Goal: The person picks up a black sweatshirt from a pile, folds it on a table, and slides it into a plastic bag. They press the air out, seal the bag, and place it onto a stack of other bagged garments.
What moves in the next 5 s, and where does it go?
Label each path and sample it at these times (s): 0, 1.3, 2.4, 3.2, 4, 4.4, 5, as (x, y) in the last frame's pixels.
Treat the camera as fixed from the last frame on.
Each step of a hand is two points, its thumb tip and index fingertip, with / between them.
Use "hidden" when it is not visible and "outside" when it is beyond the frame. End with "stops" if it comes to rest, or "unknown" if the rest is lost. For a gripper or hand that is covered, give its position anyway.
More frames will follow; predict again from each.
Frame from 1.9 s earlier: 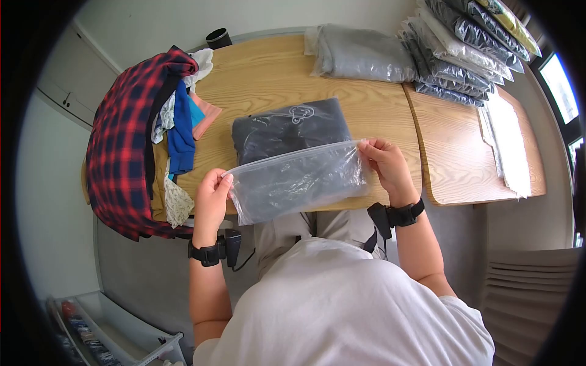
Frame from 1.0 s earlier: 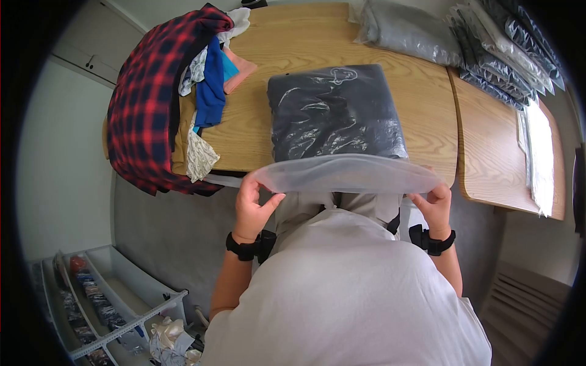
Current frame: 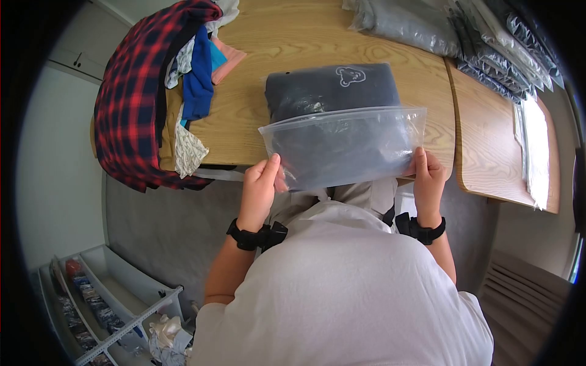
black sweatshirt in clear plastic bag: (337, 126) (331, 116) (337, 108) (349, 119) (358, 101) (358, 127) (348, 117)
left hand: (275, 155)/(281, 176) (336, 167)/(339, 109) (335, 169)/(338, 114) (280, 146)/(291, 127) (294, 96)/(270, 99) (302, 113)/(275, 93) (337, 161)/(351, 116)
right hand: (418, 150)/(411, 167) (349, 148)/(347, 111) (354, 149)/(355, 112) (427, 151)/(421, 122) (425, 98)/(432, 84) (399, 116)/(413, 87) (370, 161)/(359, 127)

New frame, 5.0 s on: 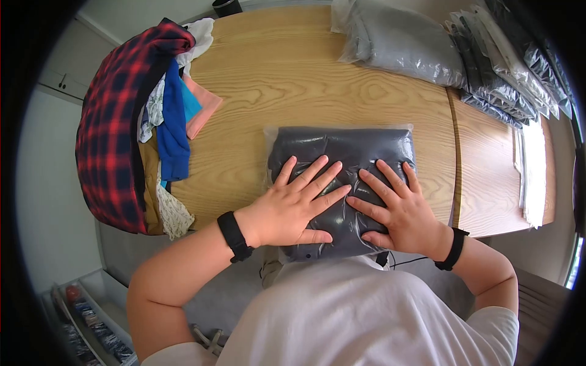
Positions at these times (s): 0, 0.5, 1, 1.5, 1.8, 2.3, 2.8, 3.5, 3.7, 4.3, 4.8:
black sweatshirt in clear plastic bag: (342, 188) (340, 190) (345, 201) (342, 196) (345, 195) (367, 183) (362, 187) (352, 191) (349, 199) (356, 184) (399, 179)
left hand: (330, 240)/(345, 188) (331, 239)/(345, 187) (256, 173)/(256, 161) (275, 186)/(284, 183) (275, 186)/(289, 182) (293, 181)/(309, 177) (293, 190)/(307, 183) (270, 203)/(276, 189) (276, 207)/(279, 198) (298, 199)/(302, 198) (301, 225)/(321, 216)
right hand: (364, 238)/(354, 202) (363, 236)/(354, 200) (361, 254)/(341, 238) (370, 240)/(354, 223) (365, 239)/(347, 222) (354, 279)/(342, 248) (411, 198)/(384, 185) (367, 192)/(357, 180) (360, 227)/(349, 206) (406, 202)/(375, 180) (432, 219)/(415, 195)

